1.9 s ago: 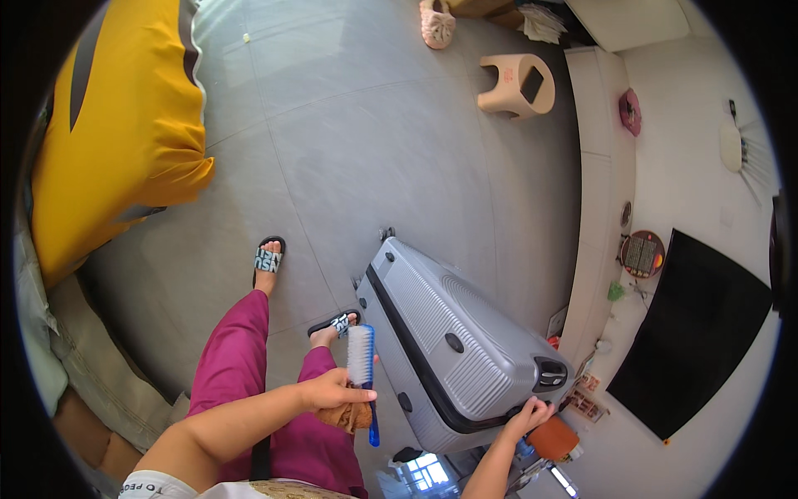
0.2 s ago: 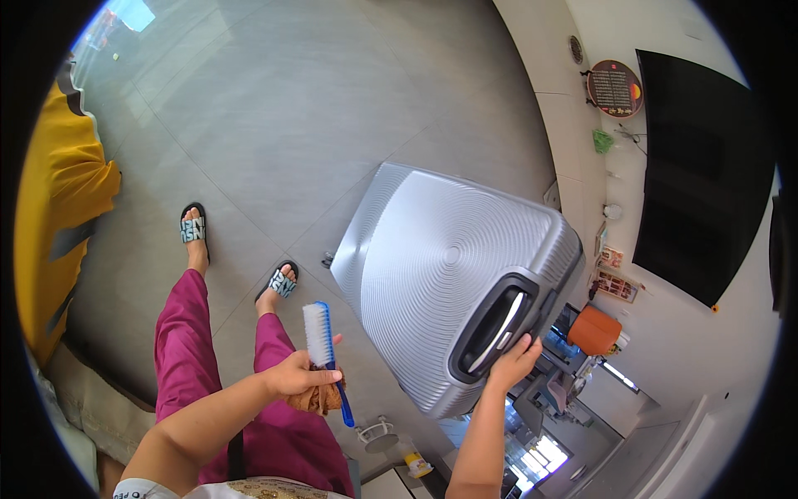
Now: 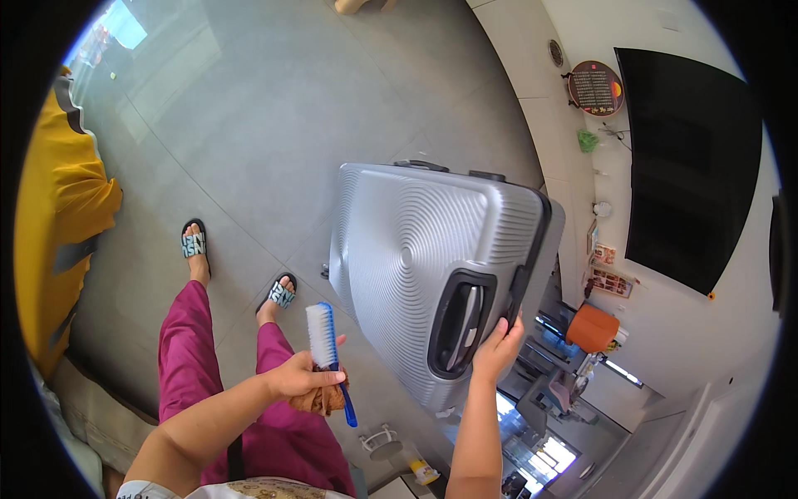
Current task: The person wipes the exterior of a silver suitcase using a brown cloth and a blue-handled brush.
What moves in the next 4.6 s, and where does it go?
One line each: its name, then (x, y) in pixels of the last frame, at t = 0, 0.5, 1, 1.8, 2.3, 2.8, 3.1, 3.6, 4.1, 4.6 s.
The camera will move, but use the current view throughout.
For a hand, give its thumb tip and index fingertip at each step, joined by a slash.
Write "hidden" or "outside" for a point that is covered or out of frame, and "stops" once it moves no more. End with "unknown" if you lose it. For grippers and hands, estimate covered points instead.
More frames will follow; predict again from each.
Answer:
silver suitcase: (443, 274) (452, 215) (452, 215) (452, 215) (472, 205) (467, 217) (443, 202) (383, 195) (370, 198) (363, 176)
blue-handled brush: (328, 356) (326, 351) (307, 349) (343, 235) (438, 169) (430, 206) (421, 214) (363, 272) (342, 258) (328, 229)
brown cloth: (318, 399) (312, 400) (301, 396) (423, 340) (441, 338) (446, 330) (424, 299) (482, 258) (394, 308) (453, 262)
left hand: (342, 377)/(346, 369) (340, 375)/(342, 360) (326, 370)/(328, 359) (357, 223)/(355, 240) (423, 187)/(429, 164) (417, 237)/(450, 190) (417, 252)/(420, 195) (360, 303)/(332, 275) (329, 295)/(300, 263) (316, 278)/(283, 247)
right hand: (503, 320)/(515, 311) (509, 291)/(537, 280) (440, 291)/(490, 258) (391, 349)/(438, 336) (430, 333)/(453, 339) (452, 332)/(456, 318) (420, 295)/(434, 294) (455, 278)/(481, 257) (383, 324)/(407, 301) (432, 286)/(454, 270)

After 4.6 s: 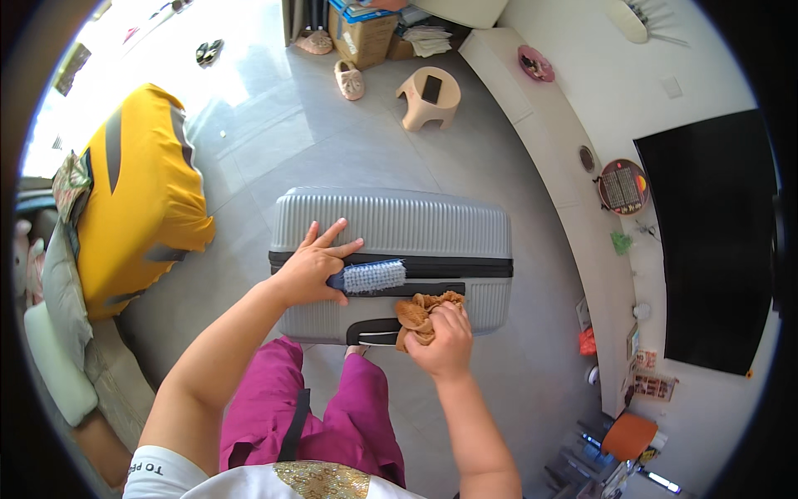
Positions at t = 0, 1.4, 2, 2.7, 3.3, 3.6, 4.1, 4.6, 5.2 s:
silver suitcase: (393, 262) (391, 258) (389, 259) (384, 261) (387, 262) (385, 261) (393, 268) (395, 276) (394, 281)
blue-handled brush: (353, 279) (319, 312) (364, 312) (363, 310) (382, 316) (396, 311) (318, 269) (343, 294) (338, 304)
brown cloth: (426, 316) (497, 298) (494, 299) (491, 293) (491, 298) (491, 299) (467, 319) (462, 322) (468, 339)
left hand: (340, 305)/(326, 282) (306, 328)/(331, 308) (347, 326)/(373, 306) (350, 326)/(377, 303) (374, 336)/(394, 308) (389, 326)/(405, 304) (326, 309)/(312, 246) (343, 329)/(328, 274) (344, 337)/(323, 289)
right hand: (410, 329)/(426, 321) (483, 307)/(502, 301) (475, 311)/(496, 303) (473, 304)/(492, 298) (474, 311)/(493, 303) (473, 308)/(492, 303) (450, 331)/(463, 309) (442, 315)/(449, 322) (462, 343)/(466, 340)

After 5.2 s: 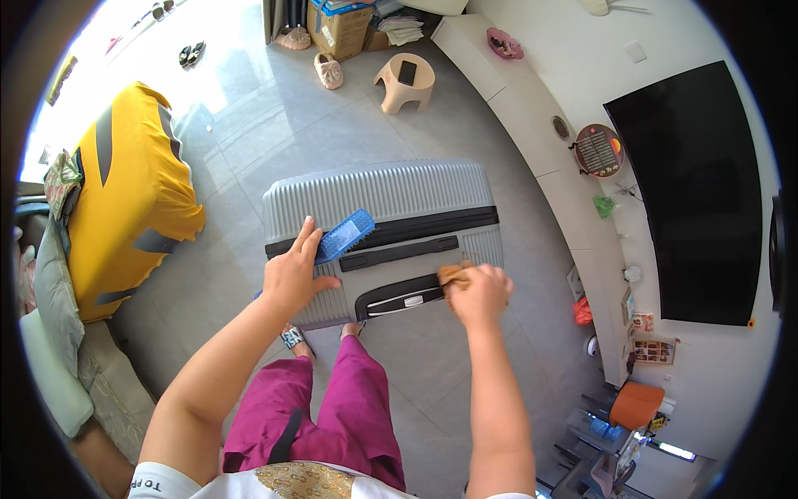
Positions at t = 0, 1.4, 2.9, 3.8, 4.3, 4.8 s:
silver suitcase: (383, 240) (377, 248) (380, 251) (386, 255) stops
blue-handled brush: (329, 247) (324, 267) (330, 270) (336, 284) (338, 285) (292, 256)
brown cloth: (461, 277) (436, 276) (408, 306) (447, 294) (440, 297) (458, 259)
left hand: (337, 281)/(314, 233) (331, 292)/(307, 263) (333, 295)/(316, 266) (343, 307)/(321, 275) (344, 309)/(325, 279) (317, 272)/(282, 255)
right hand: (456, 281)/(460, 278) (429, 284)/(426, 268) (366, 296)/(369, 293) (420, 290)/(419, 286) (416, 294)/(412, 286) (454, 257)/(455, 242)

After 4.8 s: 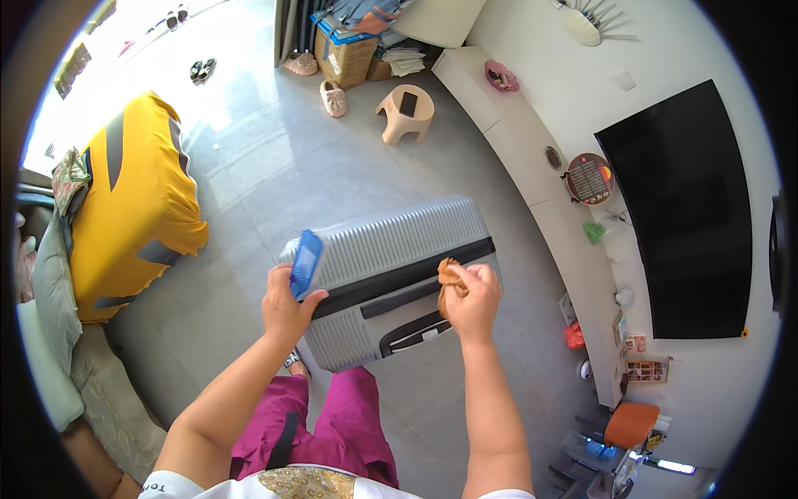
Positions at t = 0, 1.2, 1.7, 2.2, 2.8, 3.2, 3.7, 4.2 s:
silver suitcase: (389, 281) (401, 293) (397, 284) (399, 283) (408, 276) (416, 276) (417, 274) (428, 251)
blue-handled brush: (301, 277) (330, 272) (328, 267) (330, 266) (303, 275) (290, 280) (294, 273) (287, 253)
brown cloth: (453, 283) (452, 235) (443, 218) (450, 222) (370, 183) (343, 193) (402, 191) (354, 232)
left hand: (323, 293)/(291, 275) (343, 292)/(308, 275) (343, 286)/(306, 269) (346, 284)/(307, 266) (329, 272)/(291, 269) (320, 274)/(290, 287) (322, 264)/(291, 282) (312, 240)/(293, 256)
right hand: (449, 282)/(450, 269) (424, 244)/(422, 245) (440, 222)/(435, 218) (418, 225)/(415, 227) (368, 188)/(361, 181) (338, 202)/(332, 198) (390, 212)/(381, 201) (355, 228)/(353, 209)

